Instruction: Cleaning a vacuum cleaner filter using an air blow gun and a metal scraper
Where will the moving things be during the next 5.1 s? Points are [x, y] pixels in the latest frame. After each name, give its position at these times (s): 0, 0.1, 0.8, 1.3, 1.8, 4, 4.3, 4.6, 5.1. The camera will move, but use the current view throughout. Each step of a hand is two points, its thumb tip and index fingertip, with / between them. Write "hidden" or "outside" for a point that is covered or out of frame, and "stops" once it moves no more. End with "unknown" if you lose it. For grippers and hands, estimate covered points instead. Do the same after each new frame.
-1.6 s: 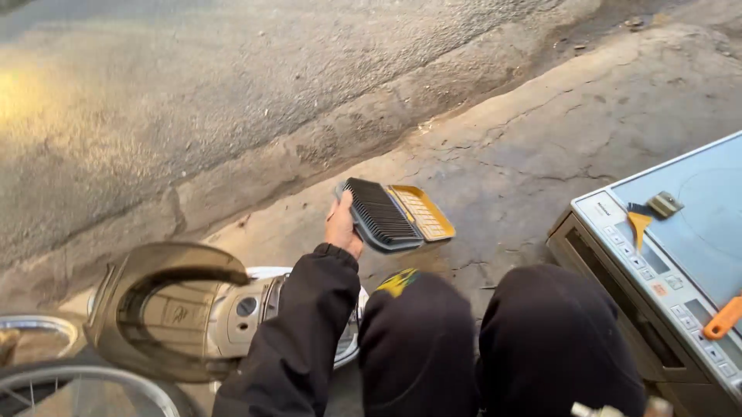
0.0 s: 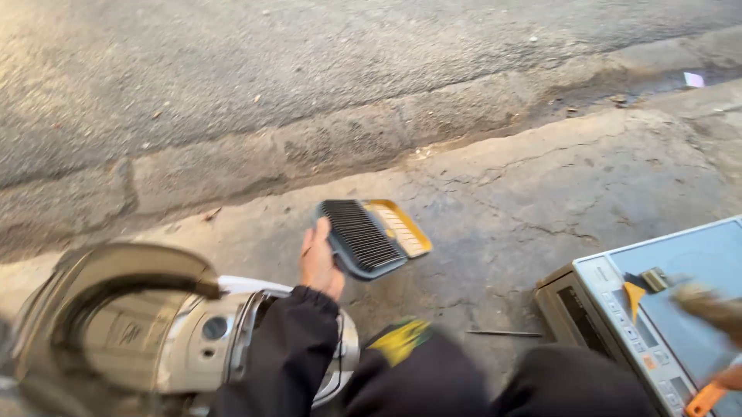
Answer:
grey pleated vacuum filter with yellow hinged cover: [371, 236] [355, 228] [278, 195] [317, 215] [368, 239] [357, 245] [349, 253] stops
metal air blow gun: [710, 310] [617, 360] [376, 309] [438, 313] [459, 277] hidden hidden hidden hidden
left hand: [320, 219]/[324, 218] [305, 217]/[305, 213] [223, 196]/[221, 189] [265, 212]/[267, 208] [315, 238]/[311, 245] [298, 254]/[307, 250] [289, 261]/[294, 260] [288, 261]/[293, 260] [289, 262]/[285, 272]
right hand: [671, 375]/[659, 379] [628, 379]/[611, 383] [394, 328]/[391, 311] [436, 327]/[443, 322] [451, 286]/[448, 288] unknown

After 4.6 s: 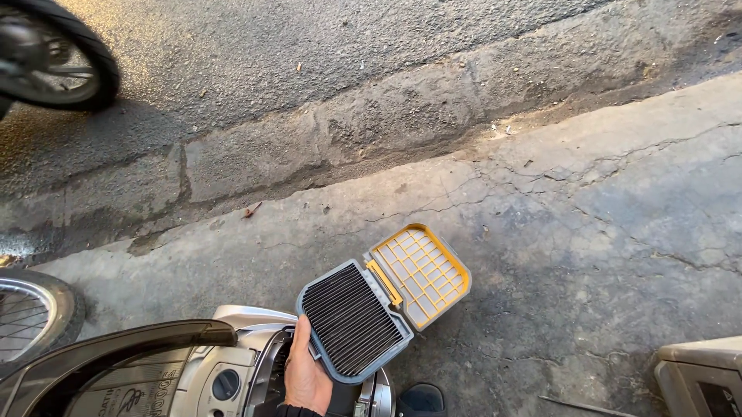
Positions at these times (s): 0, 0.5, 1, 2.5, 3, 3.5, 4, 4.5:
grey pleated vacuum filter with yellow hinged cover: [381, 303] [385, 309] [393, 313] hidden hidden [445, 287] [424, 302] [423, 302]
thin pointed metal scraper: [584, 408] hidden hidden outside outside [592, 270] [524, 275] [490, 296]
left hand: [301, 318]/[312, 306] [300, 323]/[304, 319] [307, 332]/[308, 327] unknown

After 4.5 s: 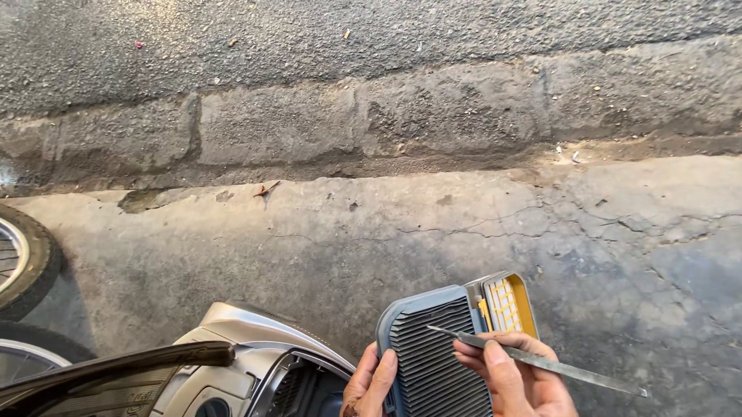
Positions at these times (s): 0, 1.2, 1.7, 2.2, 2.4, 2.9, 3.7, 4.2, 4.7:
thin pointed metal scraper: [539, 363] [503, 346] [515, 326] [541, 309] [543, 307] [552, 312] [504, 280] [485, 277] [612, 296]
left hand: [392, 354]/[398, 335] [396, 361]/[403, 341] [396, 362]/[404, 341] [393, 364]/[397, 343] [391, 363]/[393, 343] [394, 363]/[397, 344] [393, 364]/[396, 345] [392, 363]/[397, 343] [383, 362]/[382, 343]
right hand: [494, 349]/[494, 343] [456, 333]/[456, 333] [468, 322]/[468, 320] [497, 308]/[500, 304] [503, 305]/[506, 301] [511, 306]/[515, 304] [481, 311]/[471, 303] [476, 309]/[482, 321] [578, 274]/[567, 267]

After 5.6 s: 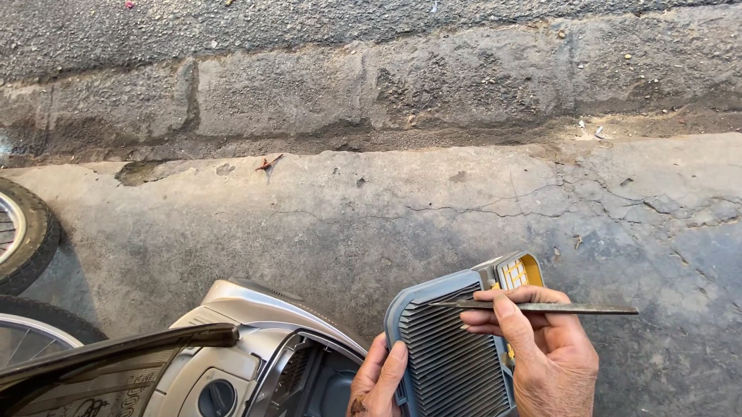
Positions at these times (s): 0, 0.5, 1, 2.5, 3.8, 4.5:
thin pointed metal scraper: [537, 308] [545, 303] [547, 303] [558, 293] [518, 314] [551, 311]
right hand: [502, 301]/[505, 300] [512, 296]/[515, 297] [516, 295]/[515, 297] [531, 287]/[538, 286] [481, 309]/[494, 307] [512, 298]/[527, 301]

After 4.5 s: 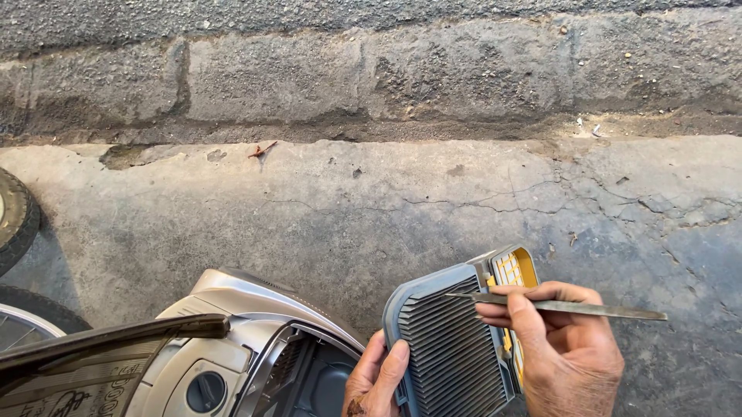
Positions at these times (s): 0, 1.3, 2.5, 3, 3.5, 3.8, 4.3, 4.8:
thin pointed metal scraper: [556, 306] [536, 313] [540, 300] [554, 283] [559, 293] [569, 287] [565, 292] [553, 308]
left hand: [401, 343]/[404, 320] [413, 348]/[420, 322] [417, 353]/[419, 321] [418, 357]/[422, 324] [422, 359]/[425, 330] stops
right hand: [517, 293]/[532, 296] [493, 304]/[506, 305] [501, 291]/[517, 293] [529, 279]/[542, 278] [526, 289]/[539, 288] [537, 278]/[550, 282] [529, 285]/[543, 288] [511, 296]/[525, 300]

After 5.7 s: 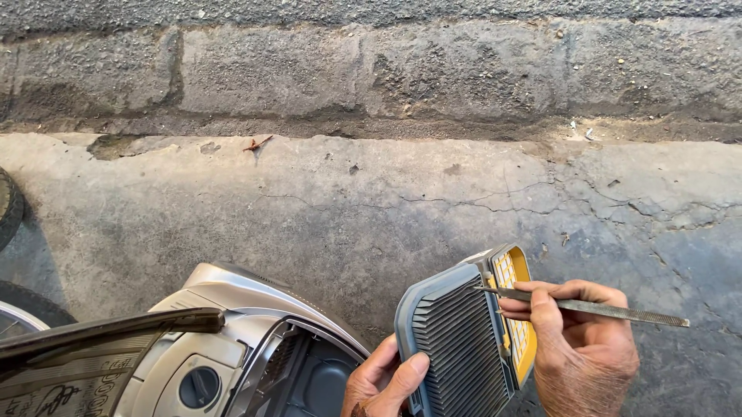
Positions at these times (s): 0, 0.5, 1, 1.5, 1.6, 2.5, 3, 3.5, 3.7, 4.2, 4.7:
thin pointed metal scraper: [580, 306] [558, 289] [528, 294] [609, 287] [626, 288] [576, 318] [536, 317] [559, 319] [562, 323] [544, 314] [578, 311]
left hand: [423, 357]/[422, 328] [423, 356]/[422, 326] [437, 353]/[435, 315] [420, 349]/[416, 315] [417, 350]/[411, 317] [416, 356]/[410, 322] [417, 356]/[415, 320] stops
right hand: [543, 287]/[559, 293] [520, 281]/[533, 283] [502, 283]/[502, 280] [567, 269]/[581, 273] [580, 270]/[593, 276] [533, 301]/[538, 301] [499, 309]/[505, 307] [516, 297]/[523, 304] [519, 301]/[523, 309] [503, 301]/[510, 302] [540, 293]/[551, 298]

